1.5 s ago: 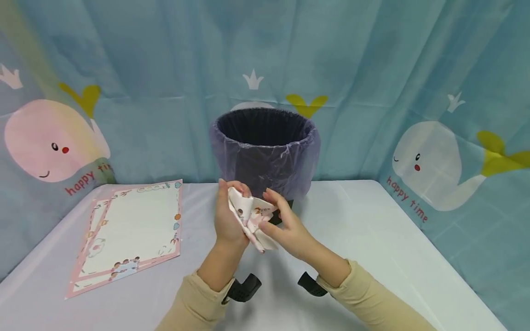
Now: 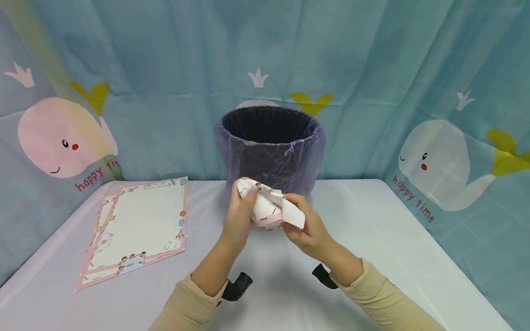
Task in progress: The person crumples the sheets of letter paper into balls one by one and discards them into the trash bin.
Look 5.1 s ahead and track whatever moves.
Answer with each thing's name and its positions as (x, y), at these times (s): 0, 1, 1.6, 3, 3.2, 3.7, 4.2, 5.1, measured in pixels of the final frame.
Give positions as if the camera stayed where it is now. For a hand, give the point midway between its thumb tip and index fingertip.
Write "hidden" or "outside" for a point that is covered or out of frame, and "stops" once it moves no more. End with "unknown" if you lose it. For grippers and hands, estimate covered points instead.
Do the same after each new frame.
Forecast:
crumpled pink-and-white letter paper: (268, 205) (281, 210) (271, 214) (276, 224) (277, 233) (277, 228) (274, 220) (277, 209)
left hand: (249, 184) (269, 212) (258, 212) (257, 218) (261, 224) (268, 218) (261, 209) (265, 208)
right hand: (275, 211) (284, 206) (274, 215) (283, 208) (276, 225) (275, 219) (274, 217) (270, 215)

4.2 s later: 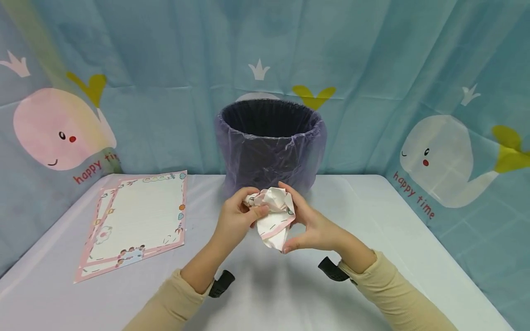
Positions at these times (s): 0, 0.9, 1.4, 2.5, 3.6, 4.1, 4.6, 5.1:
crumpled pink-and-white letter paper: (273, 215) (277, 204) (278, 214) (275, 221) (265, 221) (268, 208) (275, 205) (269, 208)
right hand: (274, 212) (270, 210) (269, 213) (268, 213) (263, 213) (265, 206) (264, 213) (265, 219)

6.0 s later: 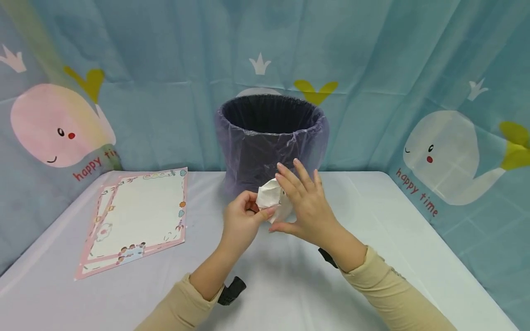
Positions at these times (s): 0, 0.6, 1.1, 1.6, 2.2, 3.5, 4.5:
crumpled pink-and-white letter paper: (272, 198) (277, 210) (285, 205) (286, 212) (277, 205) (279, 222) (283, 221)
left hand: (265, 208) (272, 215) (272, 204) (275, 209) (276, 206) (263, 210) (274, 224)
right hand: (265, 206) (268, 215) (278, 211) (279, 207) (280, 200) (285, 218) (284, 222)

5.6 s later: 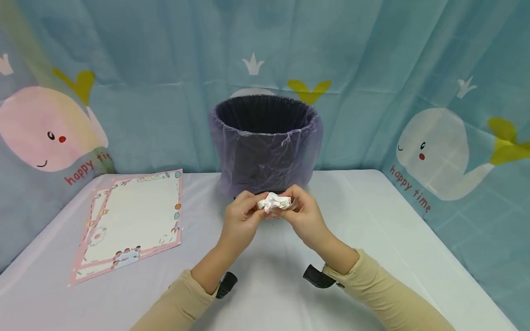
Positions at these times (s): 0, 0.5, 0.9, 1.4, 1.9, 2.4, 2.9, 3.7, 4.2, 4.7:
crumpled pink-and-white letter paper: (274, 203) (274, 205) (276, 203) (273, 215) (276, 210) (273, 211) (276, 217) (278, 224) (284, 220) (292, 217)
left hand: (263, 203) (260, 207) (264, 209) (263, 217) (266, 206) (263, 206) (264, 208) (269, 219) (249, 179) (206, 107)
right hand: (271, 209) (277, 204) (278, 206) (267, 217) (271, 208) (270, 208) (269, 213) (269, 224) (277, 218) (285, 215)

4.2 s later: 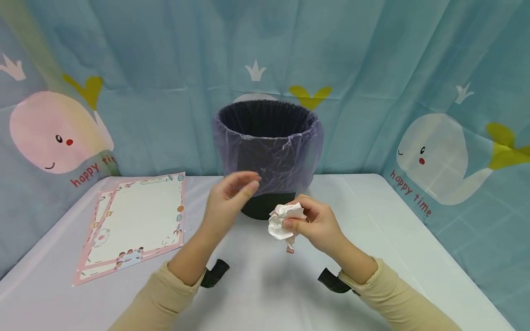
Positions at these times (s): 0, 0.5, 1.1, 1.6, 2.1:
crumpled pink-and-white letter paper: (285, 222) (293, 218) (306, 182) (310, 116) (296, 99)
left hand: (251, 181) (210, 111) (216, 117) stops
right hand: (278, 220) (286, 216) (300, 178) (305, 114) (292, 93)

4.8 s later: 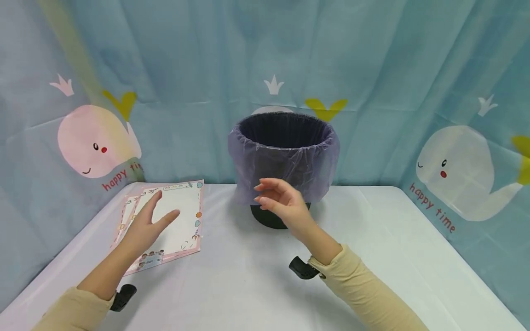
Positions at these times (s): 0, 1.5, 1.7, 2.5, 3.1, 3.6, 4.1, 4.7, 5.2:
pink-bordered letter paper sheet: (171, 223) (171, 223) (168, 217) (187, 210) (188, 192) (182, 224) (240, 214) (264, 223) (272, 209)
left hand: (160, 201) (141, 234) (142, 239) (186, 229) (153, 219) (146, 219) (227, 199) (252, 199) (266, 203)
right hand: (254, 192) (195, 241) (196, 238) (193, 237) (197, 217) (194, 227) (235, 214) (250, 220) (261, 227)

